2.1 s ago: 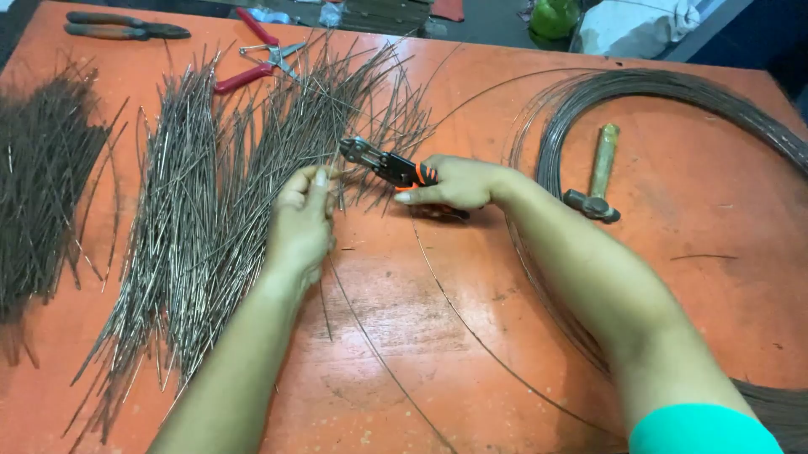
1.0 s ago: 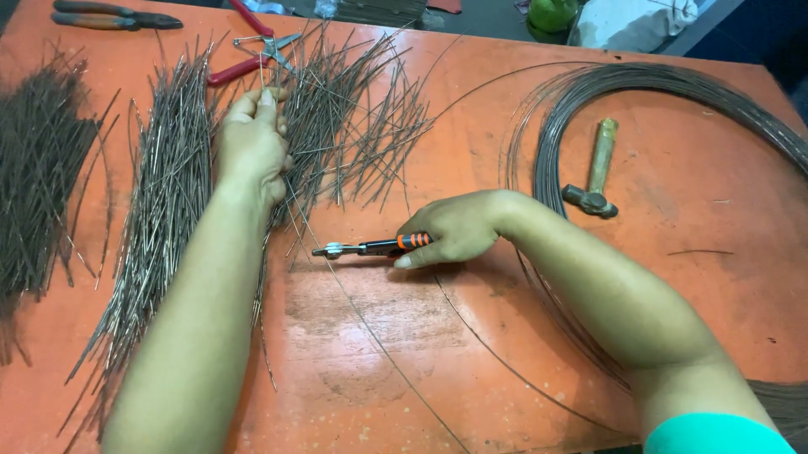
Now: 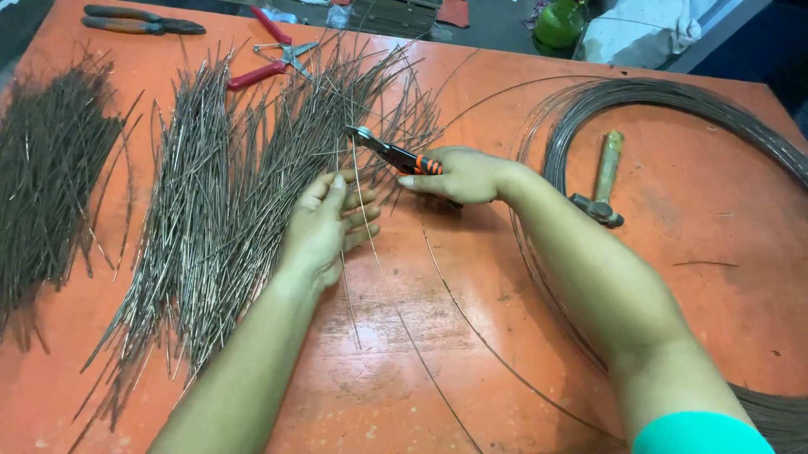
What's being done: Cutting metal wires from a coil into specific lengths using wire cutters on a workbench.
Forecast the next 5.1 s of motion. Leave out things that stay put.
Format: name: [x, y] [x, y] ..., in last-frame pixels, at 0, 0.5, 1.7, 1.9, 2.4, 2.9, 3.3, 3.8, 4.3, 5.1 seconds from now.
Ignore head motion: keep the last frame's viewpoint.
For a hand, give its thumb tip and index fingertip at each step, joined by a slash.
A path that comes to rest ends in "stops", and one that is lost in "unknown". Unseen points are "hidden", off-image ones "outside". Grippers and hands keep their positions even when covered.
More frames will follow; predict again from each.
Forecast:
orange and black wire cutters: [405, 160] [403, 164] [396, 233] [397, 243] [390, 252] [400, 191] [401, 169] [401, 171] [399, 174] [404, 250]
short straight wire piece: [342, 250] [350, 243] [284, 161] [288, 157] [294, 151] [296, 197] [349, 256] [352, 255] [349, 260] [280, 185]
long curved wire strand: [423, 363] [390, 344] [353, 322] [355, 319] [358, 322] [412, 328] [423, 328] [407, 333] [401, 345] [396, 337]
left hand: [337, 180]/[352, 175] [340, 171]/[357, 169] [272, 100]/[292, 101] [278, 95]/[298, 96] [287, 90]/[307, 93] [289, 142]/[304, 138] [340, 192]/[355, 190] [340, 189]/[356, 189] [338, 195]/[353, 195] [262, 133]/[279, 128]
right hand: [407, 184]/[420, 186] [410, 191]/[416, 188] [409, 251]/[414, 247] [410, 263]/[418, 257] [407, 274]/[421, 268] [411, 212]/[410, 206] [411, 190]/[415, 185] [411, 195]/[411, 190] [404, 200]/[412, 197] [420, 265]/[426, 260]

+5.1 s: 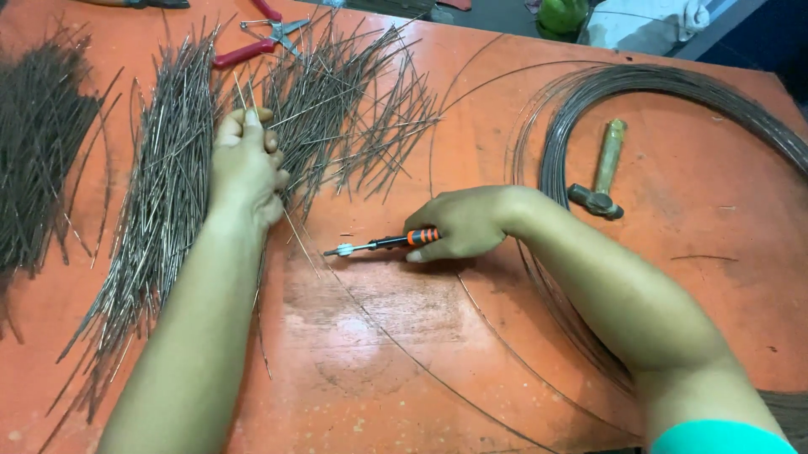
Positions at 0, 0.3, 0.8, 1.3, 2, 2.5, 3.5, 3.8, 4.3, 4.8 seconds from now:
orange and black wire cutters: [395, 242] [398, 240] [395, 243] [403, 160] [398, 156] [398, 159] [405, 233] [414, 241] [415, 213] [413, 147]
short straight wire piece: [266, 173] [270, 164] [276, 156] [339, 236] [354, 248] [347, 242] [297, 174] [302, 156] [294, 140] [373, 237]
long curved wire strand: [385, 332] [387, 327] [392, 326] [456, 300] [428, 330] [425, 348] [403, 346] [416, 338] [446, 317] [473, 295]
left hand: [247, 116]/[265, 112] [252, 103]/[272, 102] [259, 94]/[277, 94] [325, 175]/[340, 167] [339, 182]/[356, 179] [336, 176]/[352, 176] [291, 112]/[307, 112] [295, 89]/[312, 96] [280, 74]/[296, 73] [356, 175]/[372, 173]
right hand: [411, 258]/[418, 253] [414, 257]/[423, 253] [412, 259]/[419, 254] [411, 181]/[414, 178] [406, 182]/[418, 180] [403, 181]/[411, 184] [424, 255]/[434, 247] [433, 262]/[444, 255] [427, 234]/[440, 231] [420, 168]/[421, 164]

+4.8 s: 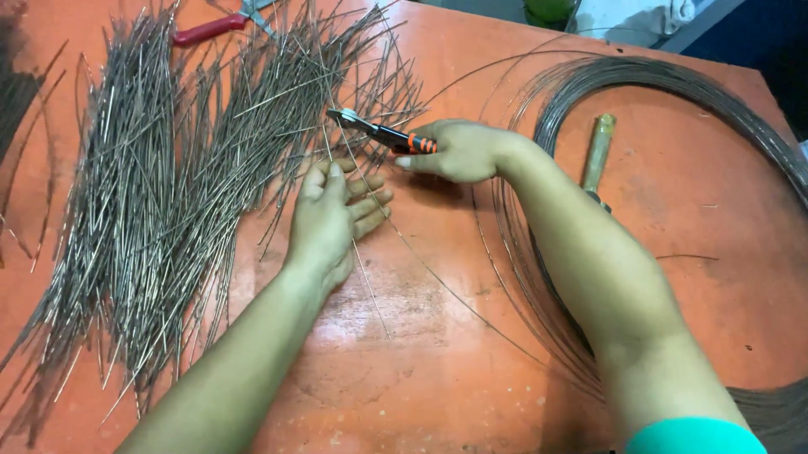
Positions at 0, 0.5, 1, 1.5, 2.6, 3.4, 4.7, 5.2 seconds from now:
orange and black wire cutters: [395, 139] [389, 144] [388, 147] [401, 151] [434, 261] stops
short straight wire piece: [352, 235] [336, 237] [332, 233] [333, 235] [318, 262] [326, 259] hidden hidden
long curved wire strand: [457, 298] [415, 338] [417, 341] [441, 342] [442, 262] [430, 242] [465, 184] [458, 222]
loose bunch of cut wires: [381, 101] [381, 101] [381, 101] [381, 101] [381, 101] [381, 101] [381, 101] [377, 121]
left hand: [334, 169]/[351, 166] [323, 167]/[341, 166] [324, 165]/[341, 167] [312, 160]/[329, 161] [369, 203]/[366, 205] [382, 233]/[368, 215] [374, 230]/[357, 230] [365, 162]/[352, 141]
right hand: [403, 162]/[404, 157] [399, 170]/[404, 172] [393, 173]/[413, 173] [405, 185]/[416, 177] [470, 285]/[467, 294] [454, 243]/[491, 276] [476, 209]/[481, 203] [466, 239]/[468, 231]

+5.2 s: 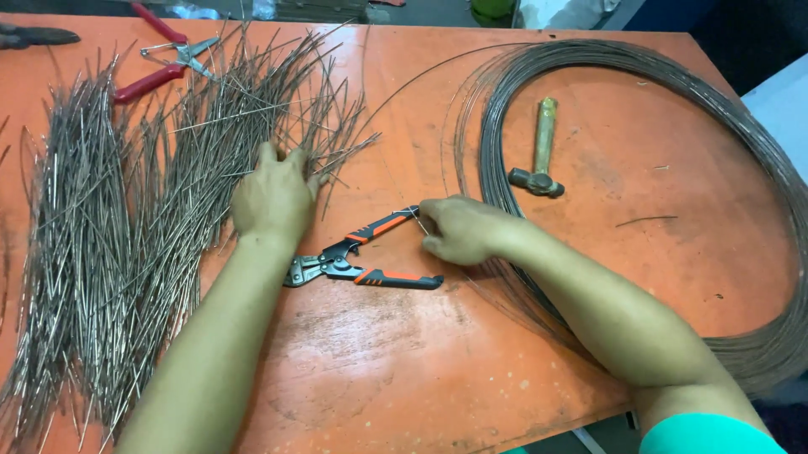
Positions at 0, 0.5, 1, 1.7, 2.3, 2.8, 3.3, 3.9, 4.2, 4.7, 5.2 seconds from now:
short straight wire piece: hidden hidden hidden hidden [306, 279] [322, 284] [313, 259] [310, 284] [311, 281] [314, 276] hidden
long curved wire strand: [420, 224] [421, 260] [382, 268] [372, 247] [361, 271] [384, 226] [397, 240] [384, 277] [400, 235] [369, 263] [390, 231]
loose bunch of cut wires: [316, 143] [273, 161] stops
left hand: [320, 183]/[306, 165] [267, 185]/[267, 182] [349, 185]/[338, 191] [399, 314]/[383, 314] [366, 219]/[367, 219] [398, 245]/[397, 245] [327, 182]/[351, 189] [377, 243]/[378, 244] [407, 307]/[406, 303] [374, 211]/[374, 213] [405, 282]/[392, 288]
right hand: [428, 239]/[431, 232] [436, 280]/[451, 278] [440, 355]/[453, 342] [358, 203]/[359, 205] [380, 360]/[395, 343] [397, 123]/[386, 115] [385, 195]/[377, 182] [414, 280]/[413, 294] [389, 163]/[386, 160] [382, 337]/[402, 319] [386, 161]/[380, 162]

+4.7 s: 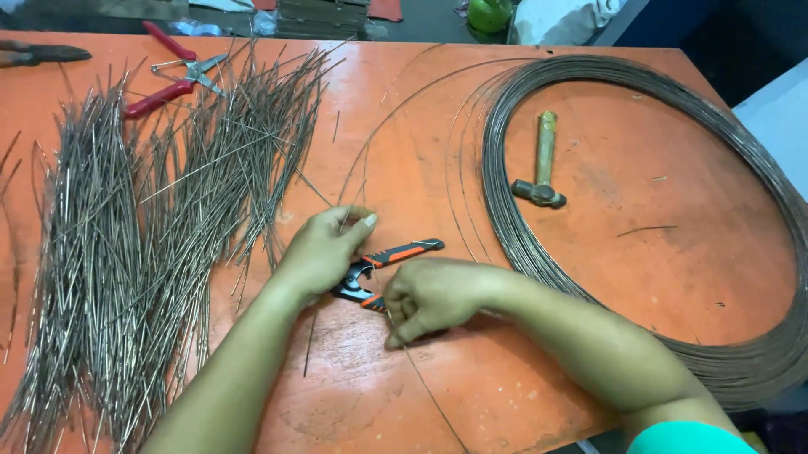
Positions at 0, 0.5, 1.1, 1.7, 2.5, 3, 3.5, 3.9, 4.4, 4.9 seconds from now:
short straight wire piece: [319, 288] hidden hidden [311, 282] hidden hidden [325, 292] [323, 281] [321, 267] [346, 284]
long curved wire strand: [375, 275] [395, 243] [410, 263] [419, 262] [396, 251] [427, 254] [380, 265] [401, 259] [412, 267] [399, 263]
left hand: [379, 223]/[379, 225] [411, 293]/[397, 300] [397, 251]/[394, 256] [361, 201]/[379, 222] [419, 285]/[403, 301] [375, 244]/[370, 262] [372, 227]/[370, 231] [415, 291]/[400, 296] [376, 215]/[369, 220] [400, 274]/[396, 280]
right hand: [390, 348]/[408, 331] [390, 174]/[384, 174] [391, 215]/[399, 225] [407, 222]/[410, 232] [403, 166]/[396, 177] [408, 203]/[407, 217] [400, 320]/[411, 320] [410, 180]/[402, 187] [398, 248]/[408, 260] [431, 256]/[431, 271]

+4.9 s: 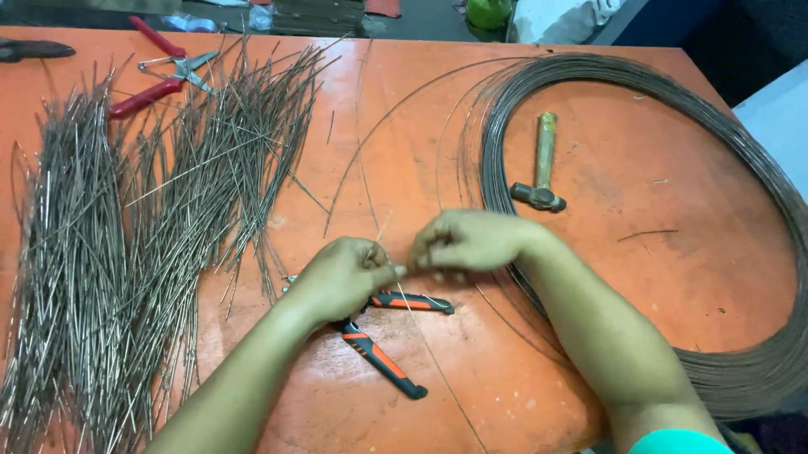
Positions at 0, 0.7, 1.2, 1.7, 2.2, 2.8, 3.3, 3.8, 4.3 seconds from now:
short straight wire piece: [338, 293] [322, 300] [353, 288] [335, 282] [322, 279] [324, 289] [311, 264] [307, 252] [288, 248]
long curved wire strand: [394, 271] [398, 266] [394, 257] [417, 245] [360, 269] [366, 261] [336, 266] [334, 266] [322, 269]
left hand: [394, 282]/[390, 288] [372, 218]/[364, 216] [406, 276]/[399, 286] [389, 249]/[392, 255] [352, 209]/[347, 190] [369, 216]/[372, 196] [295, 181]/[296, 163] [290, 173]/[307, 154] [273, 171]/[295, 162]
right hand: [426, 264]/[427, 280] [407, 293]/[416, 297] [415, 209]/[405, 218] [397, 202]/[395, 203] [379, 329]/[386, 329] [363, 266]/[363, 271] [380, 351]/[391, 351] [345, 301]/[340, 316] [356, 350]/[391, 344]

